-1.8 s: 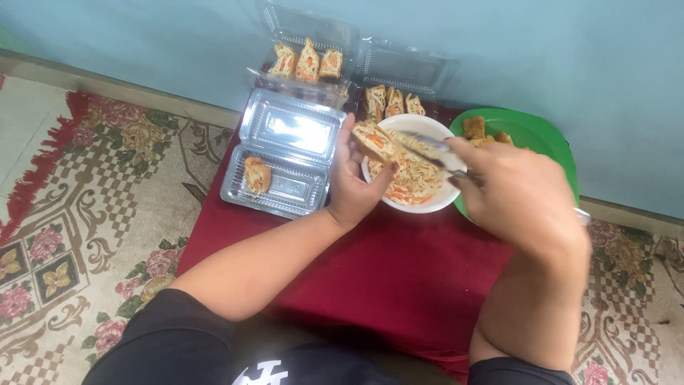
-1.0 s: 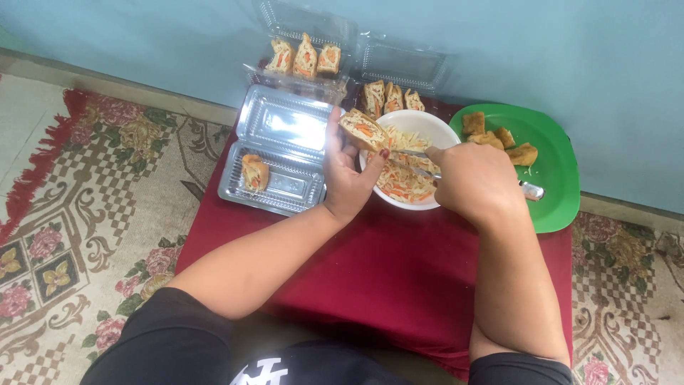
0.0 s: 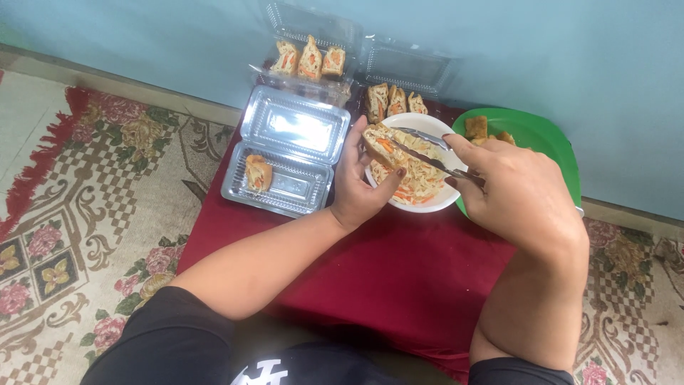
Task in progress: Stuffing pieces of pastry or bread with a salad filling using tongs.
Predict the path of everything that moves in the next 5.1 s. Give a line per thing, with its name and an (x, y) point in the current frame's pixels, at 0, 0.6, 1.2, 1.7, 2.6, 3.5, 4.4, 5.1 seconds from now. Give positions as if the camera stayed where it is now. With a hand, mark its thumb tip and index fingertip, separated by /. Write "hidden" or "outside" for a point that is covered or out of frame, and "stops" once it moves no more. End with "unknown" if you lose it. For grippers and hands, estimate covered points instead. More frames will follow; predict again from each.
metal tongs: (481, 172) (486, 181) (487, 175) (477, 175) (485, 176) (518, 169) (506, 177) (497, 174)
left hand: (399, 173)/(364, 122) (396, 174)/(365, 123) (398, 173)/(364, 121) (398, 174)/(364, 121) (397, 167)/(351, 115) stops
right hand: (464, 183)/(452, 136) (473, 193)/(467, 149) (469, 190)/(464, 140) (457, 189)/(457, 143) (467, 181)/(456, 163) (515, 184)/(503, 147) (500, 193)/(477, 160) (483, 174)/(471, 170)

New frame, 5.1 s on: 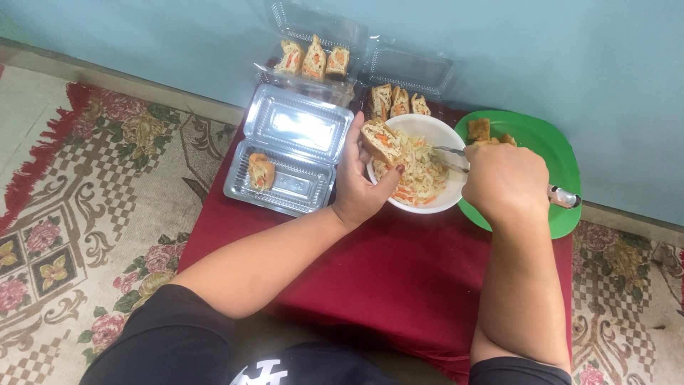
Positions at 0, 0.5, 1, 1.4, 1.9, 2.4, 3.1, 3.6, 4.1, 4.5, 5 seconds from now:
metal tongs: (500, 175) (505, 164) (475, 167) (493, 174) (489, 178) (488, 179) (471, 176) (499, 175) (485, 181) (502, 180) (488, 174)
right hand: (486, 176)/(474, 172) (490, 175)/(477, 134) (460, 174)/(445, 134) (479, 186)/(466, 141) (477, 190)/(462, 144) (470, 187)/(460, 142) (453, 179)/(441, 140) (484, 182)/(475, 136) (469, 191)/(454, 168) (495, 193)/(471, 160) (480, 182)/(459, 140)

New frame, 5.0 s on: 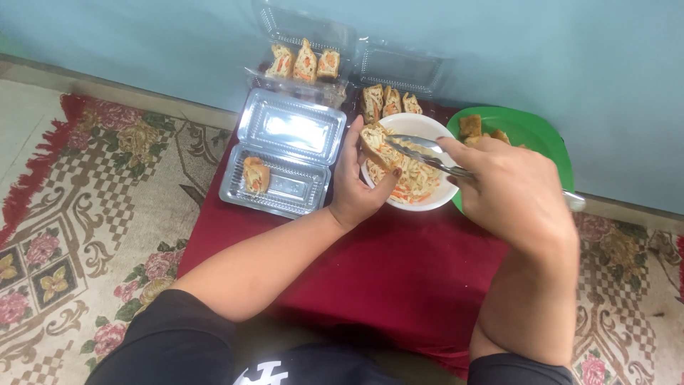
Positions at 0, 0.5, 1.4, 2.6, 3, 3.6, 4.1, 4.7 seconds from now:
stuffed fried pastry piece: (379, 148) (381, 138) (379, 114) (375, 118) (376, 118) (386, 126) (396, 131) (394, 133)
metal tongs: (479, 171) (489, 175) (471, 193) (441, 188) (441, 187) (462, 184) (470, 189) (470, 184)
left hand: (394, 173)/(359, 122) (399, 162)/(359, 108) (388, 146)/(364, 84) (385, 143)/(357, 93) (387, 143)/(359, 94) (401, 152)/(372, 99) (409, 156)/(384, 108) (406, 153)/(392, 110)
right hand: (471, 179)/(450, 139) (478, 192)/(487, 153) (451, 194)/(451, 171) (429, 191)/(433, 159) (429, 188)/(430, 161) (450, 182)/(452, 157) (454, 194)/(455, 161) (455, 195)/(458, 160)

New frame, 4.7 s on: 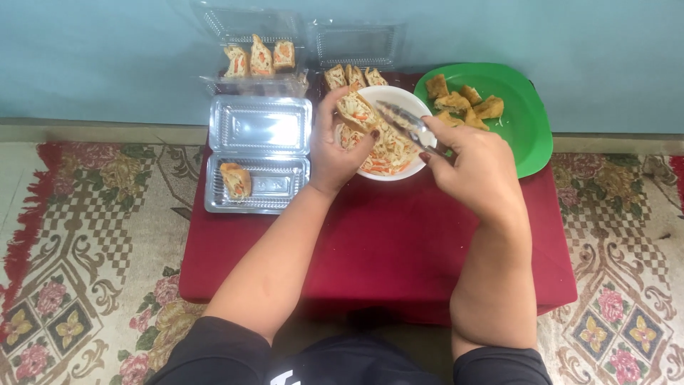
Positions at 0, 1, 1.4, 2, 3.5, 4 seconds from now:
left hand: (373, 130)/(348, 90) (354, 123)/(351, 118) (345, 127)/(337, 84) (337, 117)/(336, 81) (352, 129)/(344, 89) (347, 118)/(342, 90)
right hand: (430, 162)/(426, 126) (426, 146)/(426, 109) (422, 150)/(423, 112) stops

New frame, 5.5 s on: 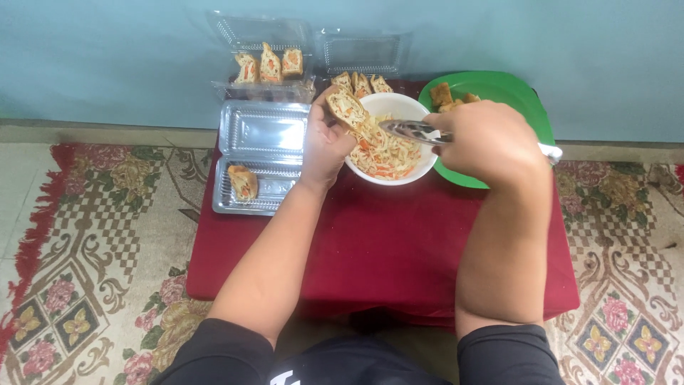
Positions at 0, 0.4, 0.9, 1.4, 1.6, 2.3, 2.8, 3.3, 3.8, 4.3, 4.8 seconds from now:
metal tongs: (466, 140) (453, 126) (466, 143) (436, 146) (458, 140) (447, 125) (461, 135) (462, 136) (466, 130) (457, 126) (464, 124)
left hand: (354, 139)/(338, 85) (356, 142)/(339, 88) (354, 131)/(332, 87) (367, 134)/(333, 87) (366, 135)/(333, 86) (360, 136)/(336, 86) (352, 131)/(343, 93) (351, 123)/(346, 94) (352, 132)/(343, 89) stops
right hand: (448, 148)/(436, 133) (441, 142)/(424, 109) (456, 158)/(437, 136) (422, 154)/(418, 150) (435, 149)/(430, 138) (431, 136)/(419, 101) (446, 149)/(434, 111) (447, 152)/(434, 112) (449, 141)/(431, 108) (443, 142)/(422, 110) (445, 136)/(425, 107)

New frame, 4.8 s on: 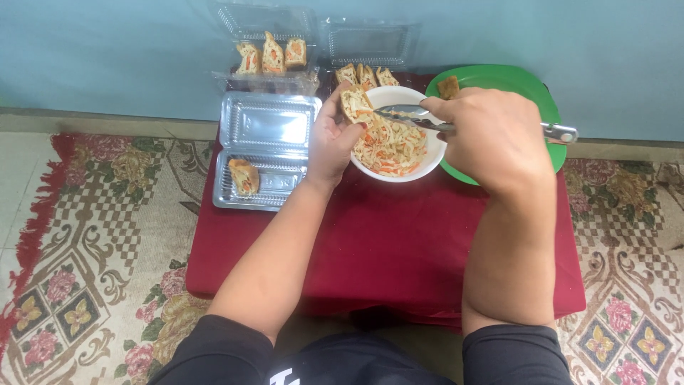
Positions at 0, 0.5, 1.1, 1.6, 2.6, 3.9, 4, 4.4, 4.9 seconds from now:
metal tongs: (472, 123) (496, 131) (476, 140) (465, 127) (456, 135) (449, 145) (447, 146) (448, 145) (451, 143)
left hand: (358, 132)/(348, 86) (355, 127)/(350, 90) (352, 120)/(351, 93) (365, 129)/(357, 93) (369, 128)/(360, 93) (357, 114)/(350, 87) (357, 116)/(351, 89) (337, 109)/(347, 85) (356, 127)/(343, 90)
right hand: (453, 136)/(433, 104) (484, 147)/(462, 110) (448, 153)/(437, 126) (438, 135)/(431, 106) (434, 143)/(424, 119) (436, 152)/(429, 145) (430, 153)/(425, 147) (432, 152)/(425, 140) (440, 156)/(434, 124)

